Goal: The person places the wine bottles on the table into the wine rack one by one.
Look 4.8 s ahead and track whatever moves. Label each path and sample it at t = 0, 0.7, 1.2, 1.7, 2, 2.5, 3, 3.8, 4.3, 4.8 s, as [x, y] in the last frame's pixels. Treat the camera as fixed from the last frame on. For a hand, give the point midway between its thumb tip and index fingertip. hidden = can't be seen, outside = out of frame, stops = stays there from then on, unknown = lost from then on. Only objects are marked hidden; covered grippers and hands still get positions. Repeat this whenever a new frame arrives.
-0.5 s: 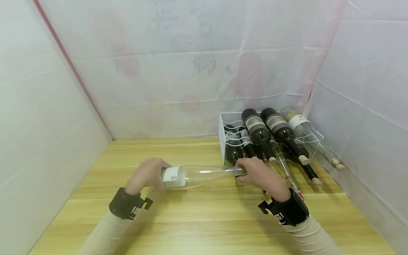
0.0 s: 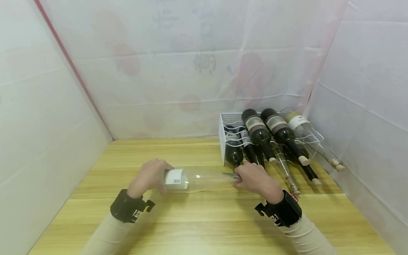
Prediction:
clear glass wine bottle with white label: [197, 179] [197, 177] [201, 172] [206, 162] [216, 153] [225, 141] [236, 133] [246, 128] [246, 130] [244, 132]
left hand: [170, 185] [169, 180] [166, 177] [163, 179] stops
right hand: [242, 184] [243, 178] [249, 178] [259, 170] [264, 169] [265, 167] [268, 157] [271, 145] [266, 145] [261, 147]

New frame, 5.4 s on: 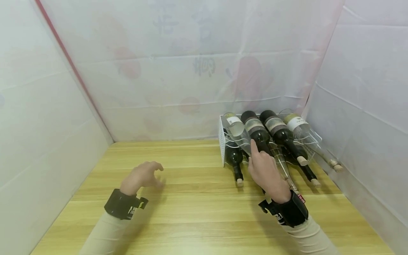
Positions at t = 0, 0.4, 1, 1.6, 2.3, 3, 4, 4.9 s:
right hand: [255, 149] [251, 153] [245, 152] [247, 157] [246, 158] stops

